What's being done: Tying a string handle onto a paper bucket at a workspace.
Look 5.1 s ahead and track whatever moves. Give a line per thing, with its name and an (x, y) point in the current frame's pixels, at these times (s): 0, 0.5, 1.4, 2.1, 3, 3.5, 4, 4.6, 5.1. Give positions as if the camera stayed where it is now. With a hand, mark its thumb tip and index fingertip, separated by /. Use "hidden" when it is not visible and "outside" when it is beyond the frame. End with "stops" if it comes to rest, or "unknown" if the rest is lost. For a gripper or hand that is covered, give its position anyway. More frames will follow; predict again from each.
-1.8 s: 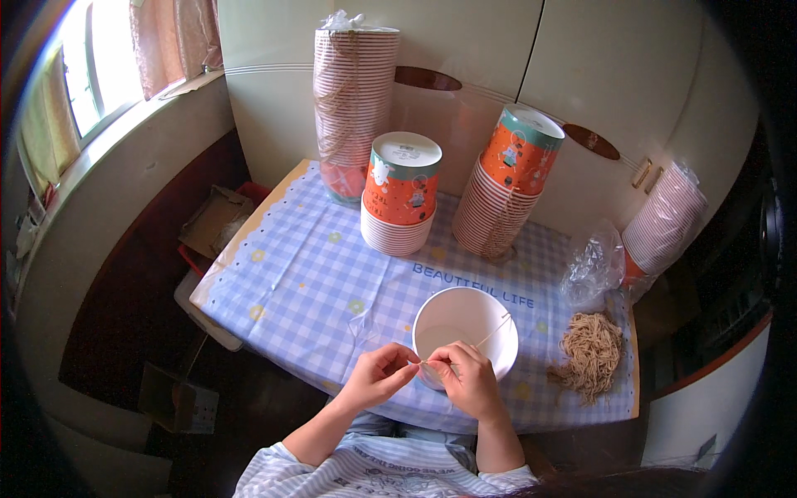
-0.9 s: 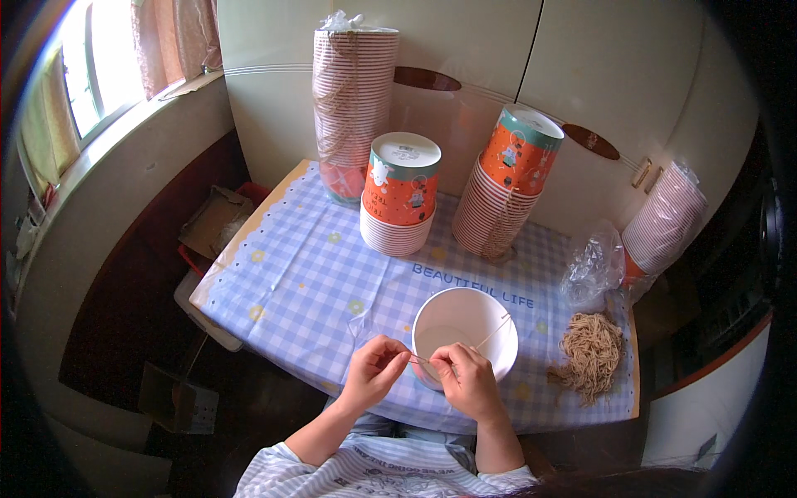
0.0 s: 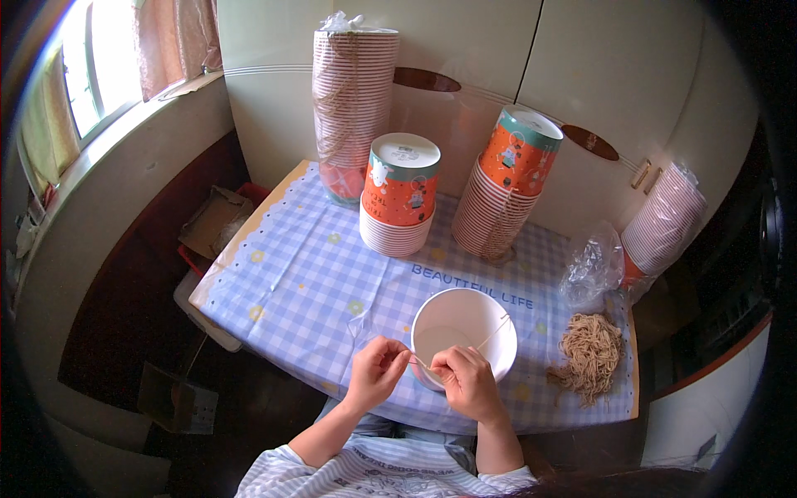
piece of tan string: (478, 346) (471, 351) (457, 368) (478, 360) (472, 367) (472, 369) (467, 369) (472, 368) (479, 367)
left hand: (407, 353)/(404, 353) (394, 371)/(392, 370) (411, 385)/(413, 389) (417, 364)/(420, 370) (429, 359)/(433, 361) (432, 366)/(429, 364) (430, 359)/(425, 361) (429, 359)/(424, 359) (423, 359)/(420, 358)
right hand: (435, 366)/(439, 366) (431, 384)/(438, 375) (421, 407)/(419, 403) (449, 390)/(449, 378) (441, 400)/(440, 399) (435, 403)/(437, 401) (437, 408)/(436, 407) (440, 401)/(441, 400) (441, 401)/(444, 397)

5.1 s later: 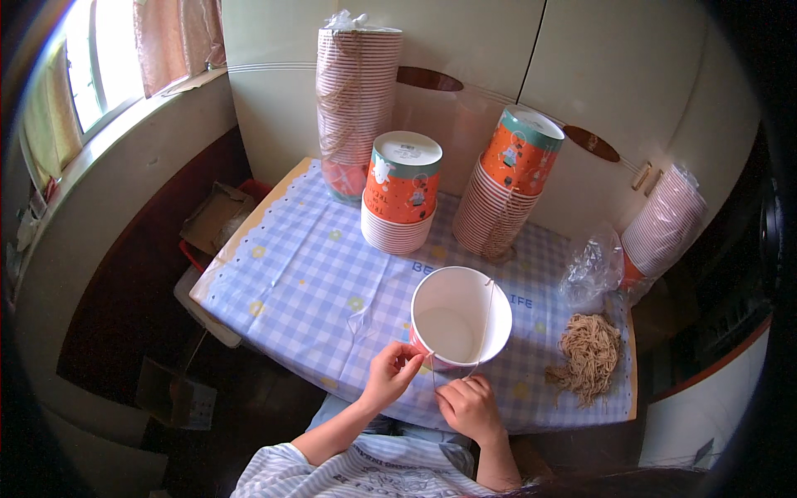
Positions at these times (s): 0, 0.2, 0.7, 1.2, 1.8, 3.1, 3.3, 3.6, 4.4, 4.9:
left hand: (422, 356)/(419, 354) (426, 359)/(424, 355) (426, 355)/(428, 353) (427, 353)/(424, 352) (415, 351)/(409, 335) (381, 361)/(376, 349) (382, 360)/(377, 349) (382, 362)/(376, 352) (389, 342)/(390, 315) (411, 335)/(410, 318)
right hand: (439, 398)/(442, 394) (437, 404)/(438, 400) (444, 403)/(445, 404) (447, 405)/(449, 406) (461, 394)/(464, 389) (455, 374)/(477, 351) stops

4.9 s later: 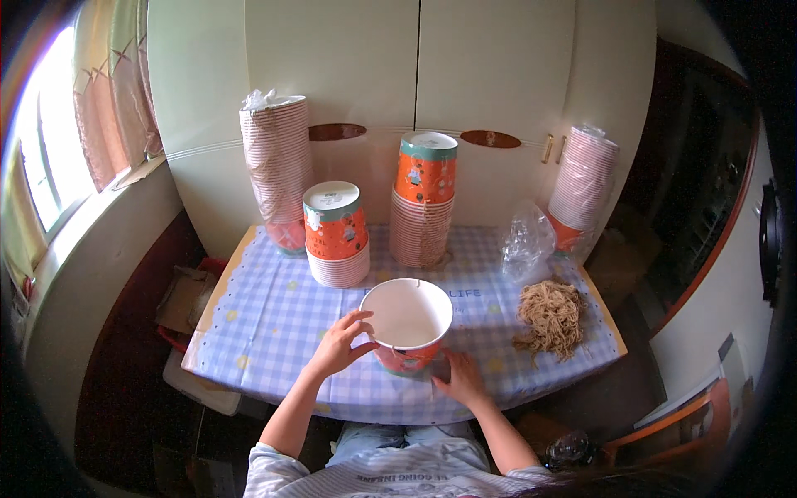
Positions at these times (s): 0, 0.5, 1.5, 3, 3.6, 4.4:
orange printed paper bucket: (407, 326) (407, 331) (444, 116) (432, 165) (424, 162) (426, 163)
left hand: (377, 345)/(372, 331) (362, 322)/(362, 308) (388, 320)/(388, 316) stops
right hand: (436, 375)/(444, 350) (452, 358)/(463, 350) (478, 88)/(481, 99) (460, 130)/(463, 135) (430, 146)/(434, 138) (354, 222)/(351, 199)

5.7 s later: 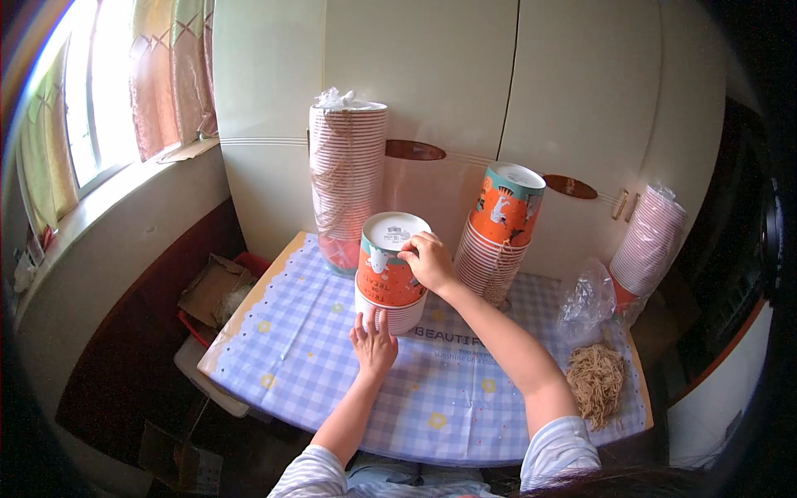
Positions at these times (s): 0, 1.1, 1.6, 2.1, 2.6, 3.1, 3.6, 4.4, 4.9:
orange printed paper bucket: (392, 260) (475, 297) (455, 335) (467, 334) (474, 333) (480, 335) (475, 337) (454, 337) (455, 338)
left hand: (388, 336)/(382, 310) (408, 340)/(399, 321) (422, 350)/(420, 339) (423, 357)/(412, 338) (425, 361)/(436, 350) (426, 360)/(434, 344) (435, 374)/(444, 364) (441, 381)/(438, 374) (441, 381)/(441, 372)
right hand: (400, 253)/(406, 250) (519, 312)/(519, 309) (503, 341)/(497, 333) (514, 339)/(508, 329) (521, 339)/(517, 321) (522, 344)/(523, 324) (519, 347)/(517, 326) (497, 346)/(509, 338) (452, 379)/(458, 370)

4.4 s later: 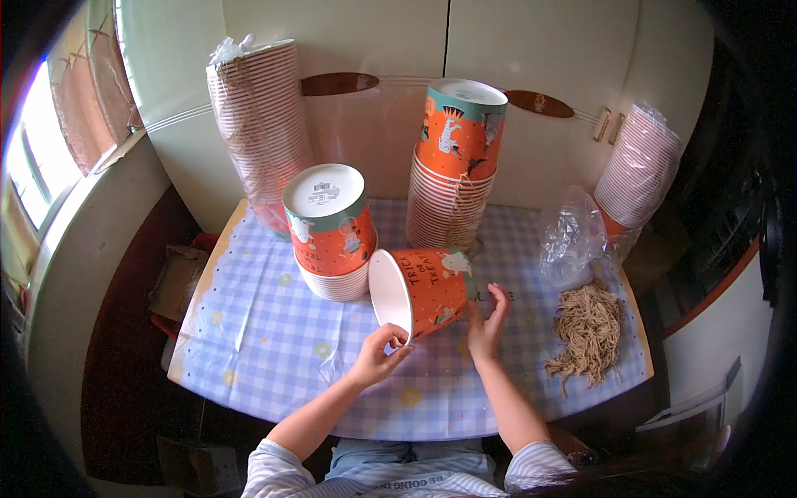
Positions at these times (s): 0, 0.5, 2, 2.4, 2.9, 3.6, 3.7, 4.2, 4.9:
piece of tan string: hidden hidden hidden hidden (548, 365) (420, 342) stops
right hand: (470, 301)/(483, 290) (422, 345)/(425, 336) (523, 344)/(523, 336) (563, 343)/(564, 341) (491, 337)/(494, 333) (420, 347)/(423, 340) stops

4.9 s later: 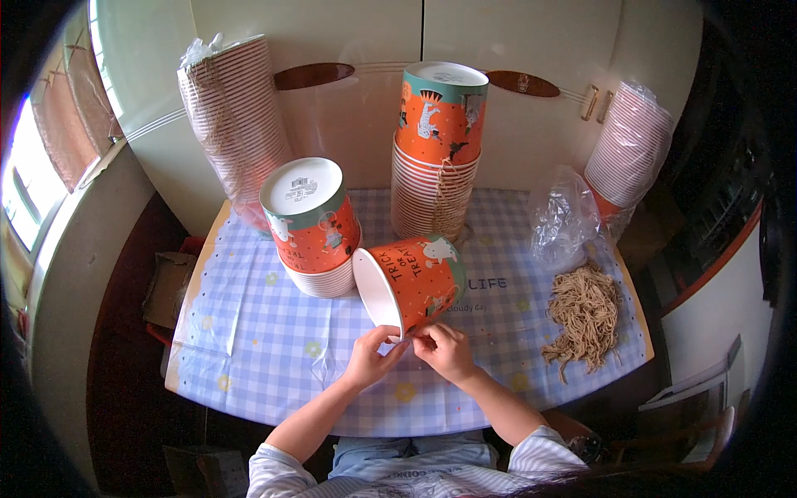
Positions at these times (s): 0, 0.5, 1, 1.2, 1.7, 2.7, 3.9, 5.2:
orange printed paper bucket: (407, 283) (407, 285) (393, 288) (390, 291) (376, 285) (361, 308) stops
piece of tan string: (410, 335) (409, 336) (408, 336) (408, 343) (414, 324) (419, 308) (415, 310) (436, 311)
left hand: (405, 344)/(402, 332) (398, 344)/(402, 333) (395, 341)/(399, 338) (400, 346)/(401, 342) (408, 333)/(406, 328) (410, 323)/(406, 316) (401, 315)/(403, 311) (428, 319)/(434, 306)
right hand: (415, 338)/(421, 333) (413, 341)/(419, 334) (412, 342)/(415, 336) (408, 350)/(417, 334) (414, 325)/(424, 295) (417, 307)/(411, 275) (417, 309)/(409, 288) (447, 312)/(442, 302)

